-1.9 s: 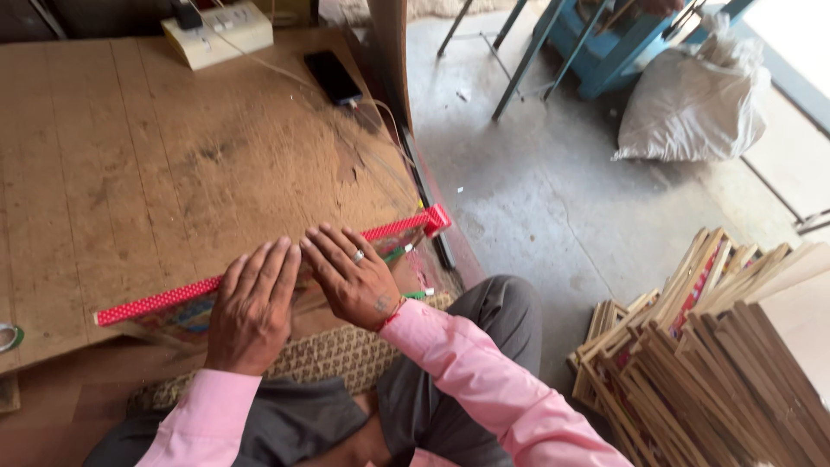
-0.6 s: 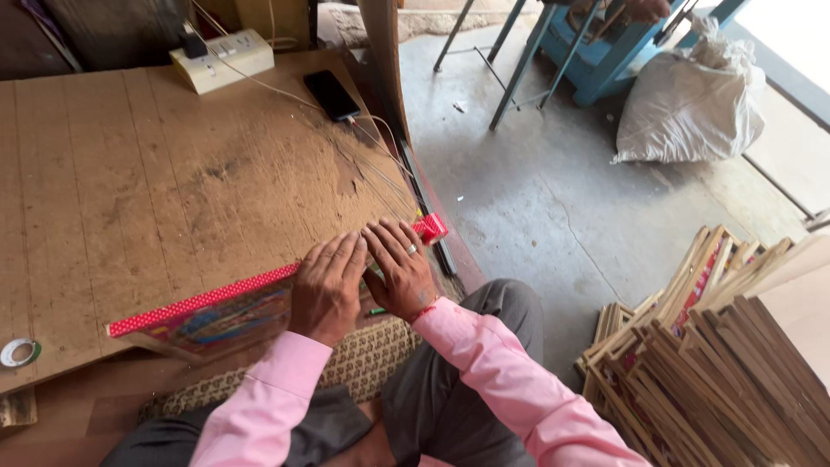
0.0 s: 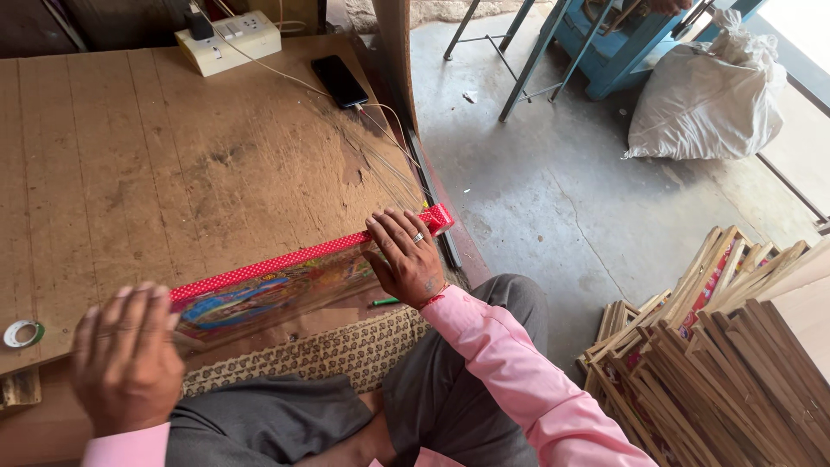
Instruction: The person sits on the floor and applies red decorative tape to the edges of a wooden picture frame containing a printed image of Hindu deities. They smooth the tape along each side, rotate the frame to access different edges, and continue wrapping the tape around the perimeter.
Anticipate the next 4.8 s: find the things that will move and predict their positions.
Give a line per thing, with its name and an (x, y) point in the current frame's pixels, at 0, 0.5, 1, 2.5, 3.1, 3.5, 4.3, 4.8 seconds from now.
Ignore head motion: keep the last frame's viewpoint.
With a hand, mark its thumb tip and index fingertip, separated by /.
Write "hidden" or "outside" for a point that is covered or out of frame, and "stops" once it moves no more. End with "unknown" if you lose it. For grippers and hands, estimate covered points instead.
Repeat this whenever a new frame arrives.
wooden picture frame with deity print: (283, 288) (270, 287) (270, 282) (245, 231) (244, 216) (241, 249) (249, 260) (250, 267)
red polka-dot tape roll: (440, 218) (442, 213) (438, 214) (364, 303) (364, 293) (342, 300) (342, 310) (156, 383)
left hand: (167, 309)/(163, 289) (145, 312)/(128, 299) (152, 300)/(135, 290) (196, 294)/(186, 291) (208, 285)/(173, 272) (362, 332)/(345, 307) (353, 322)/(340, 319) (191, 381)/(151, 394)
right hand: (367, 251)/(369, 218) (363, 250)/(372, 230) (342, 255)/(352, 236) (356, 259)/(345, 268) (357, 257)/(346, 268) (341, 263)/(331, 275) stops

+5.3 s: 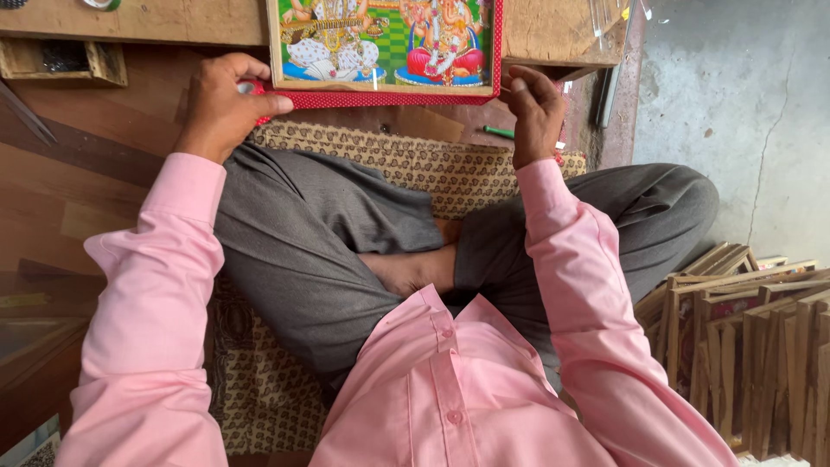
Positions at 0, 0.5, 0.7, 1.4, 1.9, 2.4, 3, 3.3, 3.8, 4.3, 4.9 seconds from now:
wooden picture frame with deity print: (386, 23) (394, 42) (399, 48) (401, 51) (404, 54) (408, 31) (429, 12) outside outside outside outside
red polka-dot tape roll: (252, 96) (261, 95) (265, 98) (265, 95) (268, 96) (279, 101) (323, 117) (328, 129) (438, 133) (580, 245) outside
left hand: (289, 105)/(267, 76) (287, 94)/(274, 76) (290, 90)/(282, 78) (289, 84)/(284, 75) (293, 86)/(287, 76) (305, 86)/(298, 77) (337, 98)/(333, 95) (347, 106)/(344, 108) (463, 95)/(460, 101) outside (421, 50)/outside
right hand: (513, 80)/(508, 70) (498, 95)/(505, 87) (501, 97)/(509, 90) (503, 93)/(510, 89) (502, 93)/(512, 89) (524, 80)/(528, 75) (355, 86)/(381, 85) (392, 89)/(397, 81) (522, 53)/(527, 39) (638, 159)/(652, 122) outside

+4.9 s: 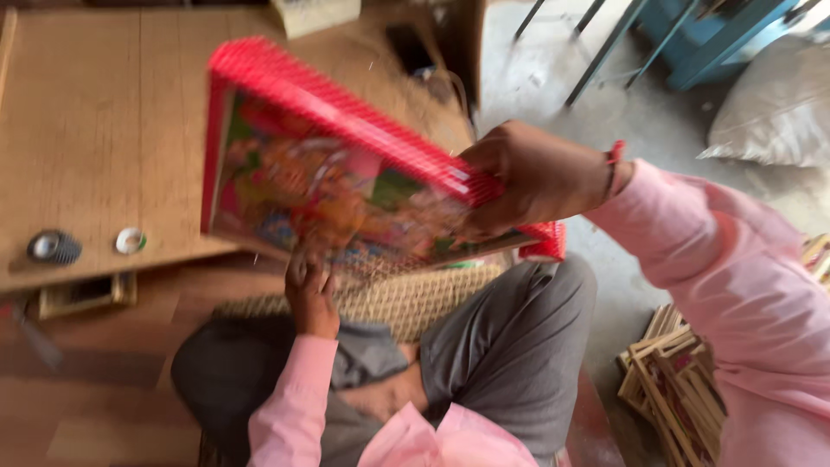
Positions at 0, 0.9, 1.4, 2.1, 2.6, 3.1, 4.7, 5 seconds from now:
wooden picture frame with deity print: (344, 188) (335, 240) (338, 237) (312, 246) (360, 246) (359, 250) (335, 275) (327, 277)
red polka-dot tape roll: (545, 241) (490, 185) (477, 187) (469, 202) (479, 205) (477, 215) (464, 218) (463, 220)
left hand: (317, 260)/(304, 240) (347, 280)/(347, 281) (342, 280)/(340, 280) (395, 243)/(380, 216) (380, 195)/(359, 191) (375, 187)/(354, 199) (301, 167)/(291, 168) (210, 238)/(208, 250)
right hand: (475, 224)/(474, 200) (417, 244)/(405, 244) (424, 230)/(416, 229) (407, 221)/(407, 208) (407, 220)/(390, 205) (434, 194)/(440, 193) (392, 246)/(387, 216) (390, 242)/(387, 212)

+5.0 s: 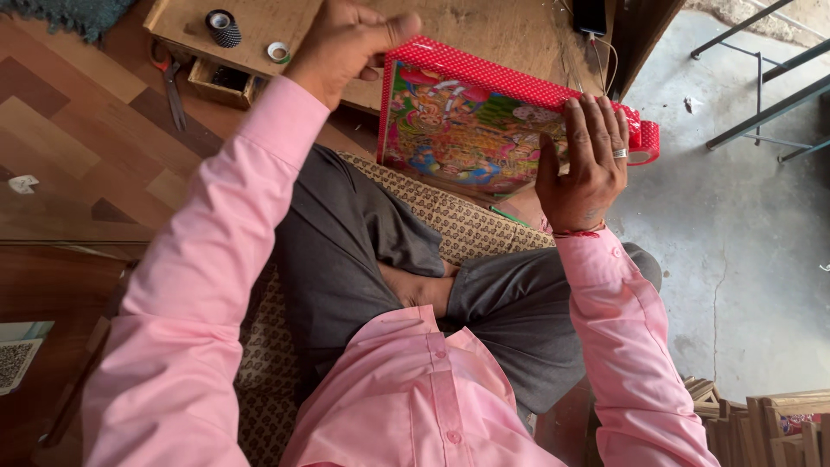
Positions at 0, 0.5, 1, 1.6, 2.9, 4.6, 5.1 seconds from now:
wooden picture frame with deity print: (477, 130) (472, 127) (493, 119) (480, 118) (472, 137) (496, 74) (423, 90)
red polka-dot tape roll: (643, 143) (634, 144) (639, 136) (649, 132) (610, 158) (630, 153) (494, 202)
left hand: (414, 30)/(399, 45) (409, 30)/(397, 41) (414, 28)/(403, 40) (417, 20)/(423, 25) (618, 144)/(616, 138) (357, 85)/(363, 86) (329, 75)/(327, 82)
right hand: (549, 133)/(574, 97) (545, 131)/(569, 98) (449, 80)/(445, 47) (476, 79)/(483, 65) (646, 135)/(624, 137) (648, 54)/(648, 65) (515, 160)/(506, 161)

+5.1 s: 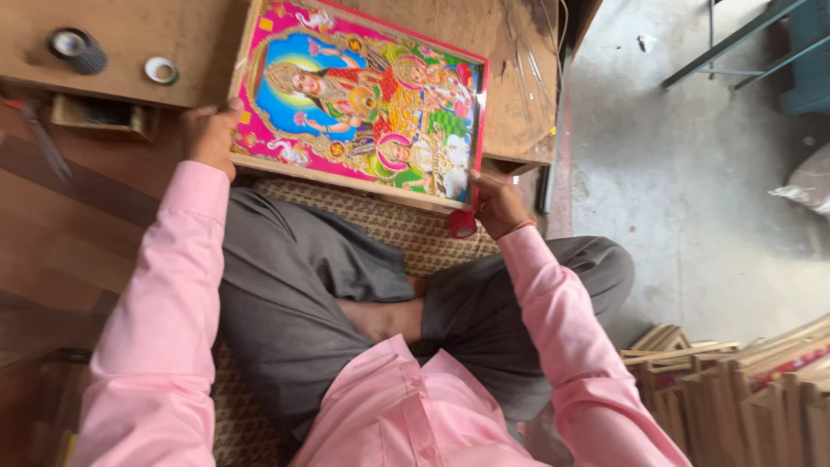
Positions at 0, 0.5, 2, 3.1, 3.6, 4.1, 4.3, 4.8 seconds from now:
wooden picture frame with deity print: (361, 104) (386, 96) (370, 112) (375, 131) (379, 135) (384, 138) stops
red polka-dot tape roll: (462, 224) (462, 200) (235, 154) (234, 148) (236, 149) stops
left hand: (240, 100)/(240, 108) (274, 105)/(238, 121) (265, 175)/(238, 164) (256, 152)/(250, 130) (261, 147)/(256, 136) stops
right hand: (478, 172)/(469, 173) (485, 164)/(480, 162) (479, 160)/(470, 168) (477, 183)/(482, 178) stops

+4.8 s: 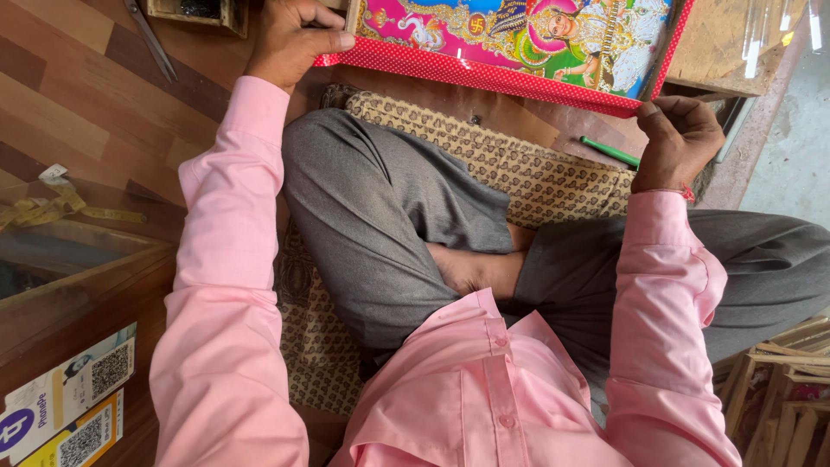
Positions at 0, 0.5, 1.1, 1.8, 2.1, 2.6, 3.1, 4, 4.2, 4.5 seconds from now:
wooden picture frame with deity print: (516, 36) (510, 24) (502, 19) (510, 4) (515, 0) (579, 4) (655, 48) (564, 121) (585, 131) (573, 141)
red polka-dot tape roll: (322, 49) (319, 54) (318, 59) (328, 63) (330, 73) (371, 148) (614, 323) outside outside outside
left hand: (350, 39)/(346, 27) (346, 40)/(342, 25) (345, 40)/(336, 27) (354, 42)/(350, 28) (356, 48)/(349, 29) (393, 112)/(384, 102) (489, 12)/outside (568, 136)/(564, 96) (598, 94)/(575, 66) (592, 66)/(565, 77)
right hand: (647, 104)/(657, 102) (665, 91)/(671, 82) (472, 121)/(511, 52) (410, 103)/(415, 62) (513, 79)/(497, 73) (572, 77)/(576, 66) (821, 190)/outside (614, 104)/(589, 71) (613, 106)/(594, 72) (619, 129)/(656, 95)

